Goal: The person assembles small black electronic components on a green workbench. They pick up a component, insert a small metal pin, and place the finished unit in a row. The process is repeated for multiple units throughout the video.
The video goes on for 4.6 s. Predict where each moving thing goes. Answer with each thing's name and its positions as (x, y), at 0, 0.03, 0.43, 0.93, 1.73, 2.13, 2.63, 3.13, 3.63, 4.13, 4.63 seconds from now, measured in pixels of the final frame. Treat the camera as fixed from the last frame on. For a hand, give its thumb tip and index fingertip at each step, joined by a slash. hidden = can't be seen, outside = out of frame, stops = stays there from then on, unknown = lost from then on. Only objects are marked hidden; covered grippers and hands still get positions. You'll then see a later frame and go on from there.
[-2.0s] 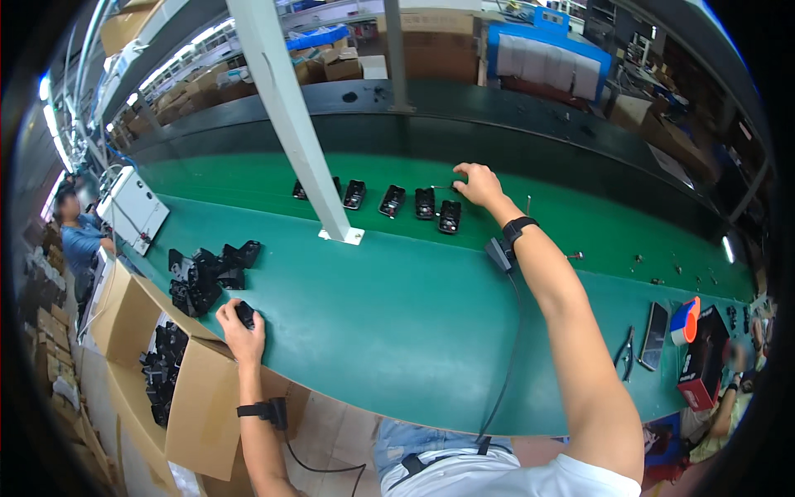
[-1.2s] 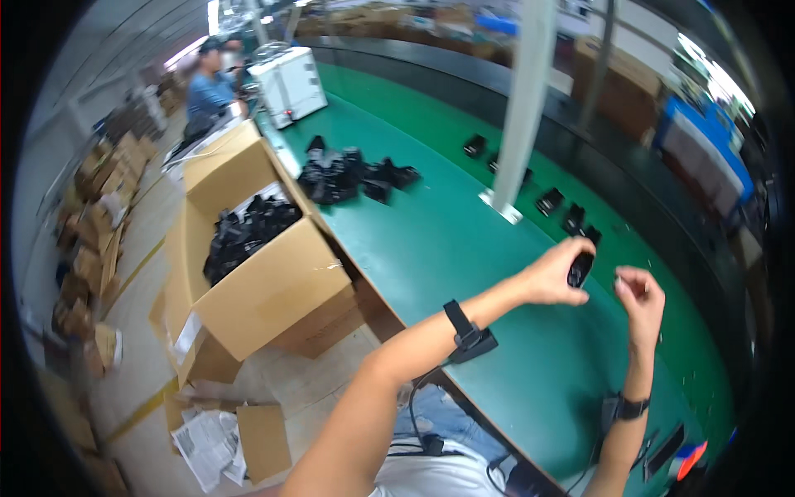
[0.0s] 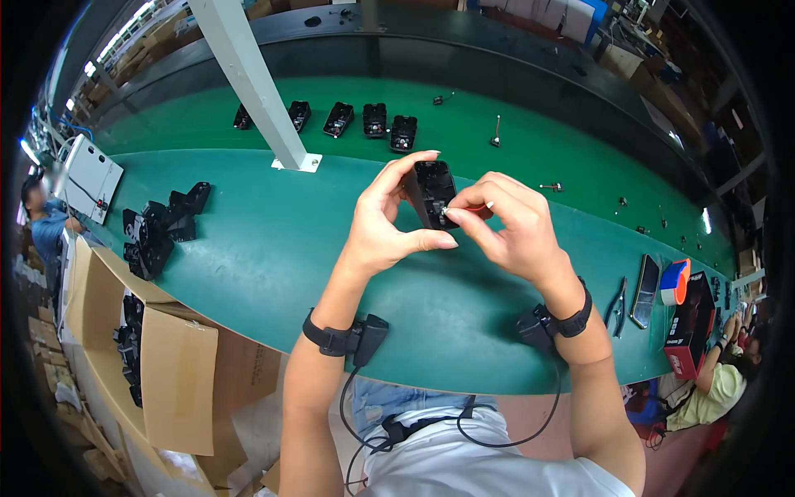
black plastic housing: (432, 194) (438, 196) (451, 204) (406, 210) (387, 161) (418, 135) (395, 138) stops
black plastic housing: hidden hidden hidden hidden hidden hidden (207, 201) (227, 201) (339, 251) (434, 261) (439, 210)
small wired pin component: (439, 99) (439, 99) (439, 99) (439, 99) (439, 99) (439, 99) (417, 86) (471, 165) (369, 326) (451, 398) (502, 255)
left hand: (457, 248)/(432, 152) (458, 249)/(432, 153) (461, 255)/(442, 165) (461, 247)/(442, 163) (394, 180)/(371, 150) (223, 206)/(195, 184) (208, 221)/(203, 197) (231, 205)/(234, 201) (366, 245)/(363, 223) (420, 245)/(425, 175) (409, 203)/(427, 178)
right hand: (455, 217)/(467, 209) (455, 217)/(468, 209) (457, 223)/(465, 215) (454, 226)/(448, 216) (418, 194)/(413, 175) (422, 163)/(421, 146) (427, 106)/(419, 101) (470, 162)/(454, 149) (439, 220)/(429, 207) (459, 215)/(455, 204) (441, 225)/(448, 216)

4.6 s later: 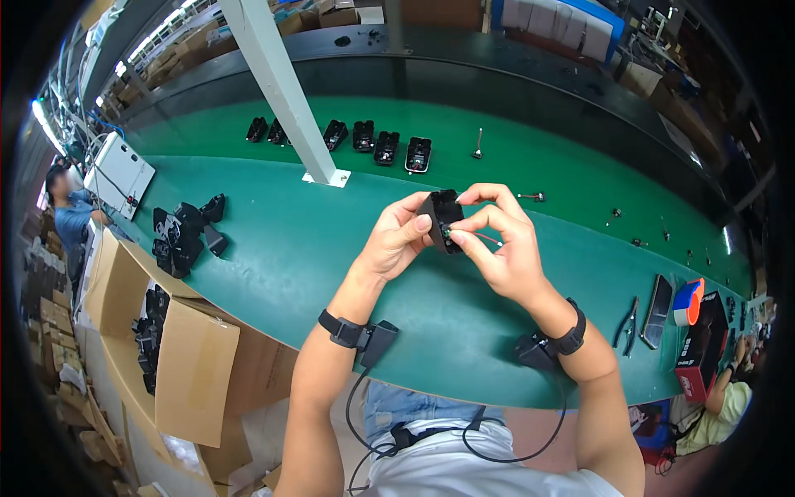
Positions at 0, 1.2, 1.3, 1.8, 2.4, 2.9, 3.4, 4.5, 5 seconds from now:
black plastic housing: (443, 220) (451, 162) (445, 155) (411, 146) stops
black plastic housing: (215, 241) (215, 241) (215, 241) (219, 241) (312, 259) (317, 266) (426, 278) (423, 265) (430, 265)
small wired pin component: (477, 153) hidden hidden (464, 142) (468, 213) (463, 244) (439, 296) (429, 276) hidden
left hand: (425, 217)/(444, 195) (350, 203)/(340, 189) (291, 209)/(278, 194) (239, 242)/(229, 236) (324, 256)/(314, 227) (333, 278)/(311, 244) (427, 313)/(440, 236) (427, 284)/(438, 230) (440, 266)/(438, 221)
right hand: (454, 238)/(461, 230) (445, 187)/(447, 173) (439, 177)/(441, 164) (459, 149)/(466, 140) (468, 212)/(466, 208) (463, 243)/(463, 239) (452, 298)/(450, 292) (445, 295)/(437, 281) (452, 294)/(442, 277)

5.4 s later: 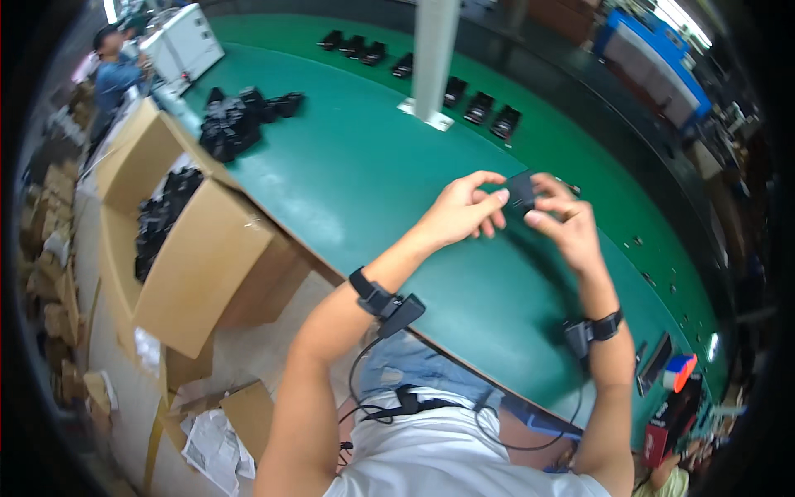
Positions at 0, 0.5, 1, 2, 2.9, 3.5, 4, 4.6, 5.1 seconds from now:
black plastic housing: (520, 194) (535, 144) (481, 111) stops
black plastic housing: hidden hidden hidden hidden hidden hidden (389, 128) (554, 230) (552, 225)
black plastic housing: hidden hidden hidden hidden hidden (349, 168) (368, 190) stops
black plastic housing: hidden hidden hidden hidden hidden (359, 130) (367, 141) (380, 156) (380, 156)
small wired pin component: (575, 189) (568, 187) (562, 185) (575, 240) (568, 244) (571, 245) (575, 256) (573, 225) (574, 228)
left hand: (499, 188)/(501, 184) (296, 114)/(274, 95) (325, 122)/(301, 101) (309, 125)/(284, 83) (309, 128)/(279, 101) (371, 143)/(342, 103) (396, 154)/(386, 105) (553, 263)/(556, 233) (561, 242)/(571, 221)
right hand: (529, 216)/(530, 204) (523, 163)/(529, 140) (561, 189)/(560, 175) (574, 247)/(575, 245) (568, 249)/(570, 248) (571, 254)/(574, 250) (577, 264)/(579, 263) (581, 235)/(584, 230) (583, 233)/(585, 226)

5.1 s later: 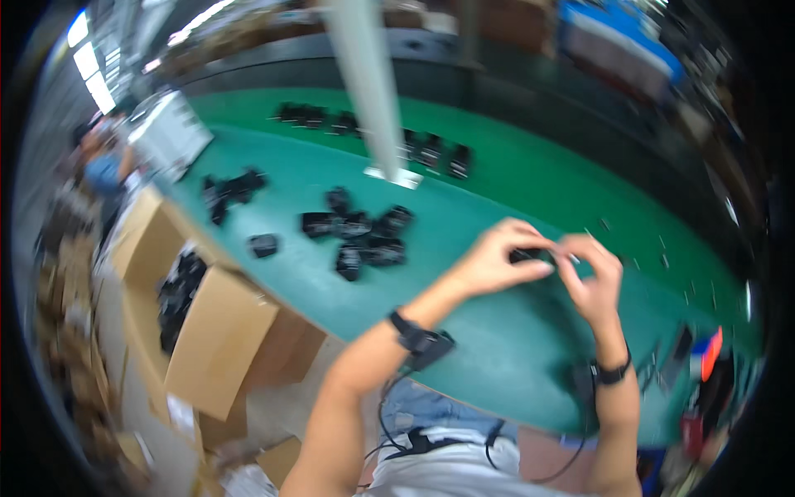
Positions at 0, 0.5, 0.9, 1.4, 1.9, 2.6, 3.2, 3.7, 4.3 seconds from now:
black plastic housing: (530, 256) (523, 245) (526, 273) (530, 287) (526, 287) (542, 268) (518, 259) (504, 224) (465, 158)
small wired pin component: (558, 251) (551, 253) (554, 274) (538, 302) hidden hidden hidden hidden hidden
left hand: (543, 271)/(550, 247) (537, 266)/(548, 240) (525, 310)/(539, 268) (521, 320)/(548, 274) (535, 306)/(561, 269) (559, 270)/(557, 214) (533, 230)/(541, 198) (485, 213)/(487, 201) (381, 268)/(383, 255)
right hand: (562, 258)/(563, 251) (557, 261)/(560, 252) (562, 280)/(568, 269) (548, 305)/(556, 296) (543, 305)/(547, 298) (545, 305)/(548, 282) (525, 296)/(528, 270) (516, 243)/(512, 239) (525, 179)/(521, 164)

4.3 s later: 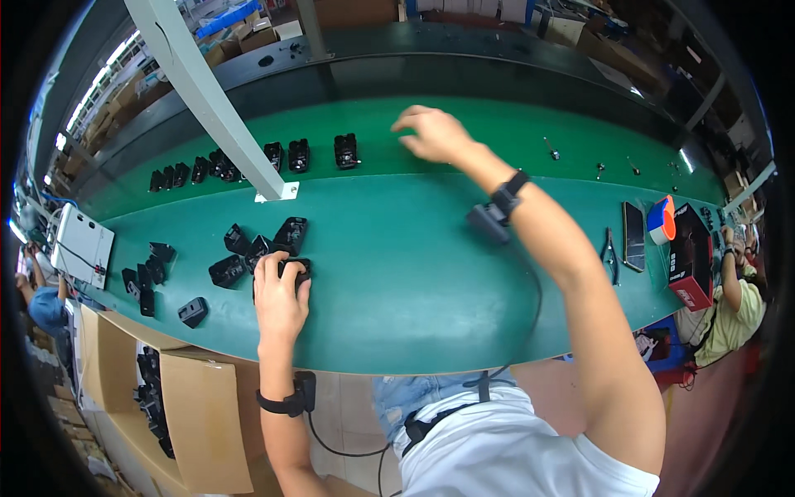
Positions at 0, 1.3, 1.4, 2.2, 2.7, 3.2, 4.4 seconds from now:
black plastic housing: (293, 270) (451, 224) (450, 222) (460, 213) (465, 217) (468, 222) (376, 143)
black plastic housing: (291, 235) (291, 235) (291, 235) (291, 235) (291, 235) (291, 235) (302, 220)
left hand: (305, 284)/(299, 271) (441, 209)/(446, 192) (439, 207)/(447, 191) (445, 197)/(462, 184) (452, 200)/(465, 185) (458, 204)/(472, 191) (321, 213)/(287, 199)
right hand: (405, 144)/(397, 132) (474, 222)/(473, 215) (474, 223)/(473, 217) (475, 229)/(477, 218) (475, 229)/(479, 220) (482, 237)/(486, 228) (384, 162)/(375, 150)

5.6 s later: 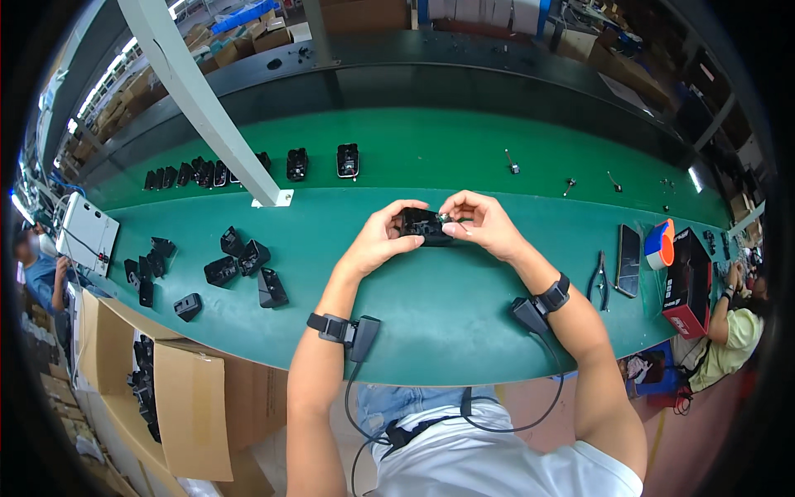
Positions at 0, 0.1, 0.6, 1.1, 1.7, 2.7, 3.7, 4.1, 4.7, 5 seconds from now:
black plastic housing: (425, 226) (419, 224) (417, 221) (423, 222) (402, 228) (355, 156) (346, 155) stops
black plastic housing: (271, 288) (271, 288) (271, 288) (271, 288) (271, 288) (271, 288) (413, 230) (411, 233) (399, 229) (394, 236)
small wired pin component: (443, 217) (436, 223) (439, 234) (427, 240) hidden hidden hidden hidden hidden hidden
small wired pin component: (514, 168) (514, 168) (514, 168) (514, 168) (514, 168) hidden (479, 168) (426, 218) (412, 233) (395, 239)
left hand: (420, 240)/(423, 207) (419, 236)/(421, 206) (409, 231)/(422, 205) (411, 234)/(428, 208) (421, 229)/(435, 208) (306, 281)/(266, 267) (415, 249)/(410, 214) (421, 247)/(413, 212) (396, 243)/(404, 206) (386, 249)/(406, 212)
right hand: (444, 223)/(439, 213) (442, 228)/(438, 220) (450, 235)/(448, 227) (437, 246)/(439, 234) (440, 258)/(437, 233) (381, 166)/(377, 150) (470, 162)/(472, 159) (440, 219)/(432, 212) (434, 238)/(432, 227) (416, 248)/(419, 239)

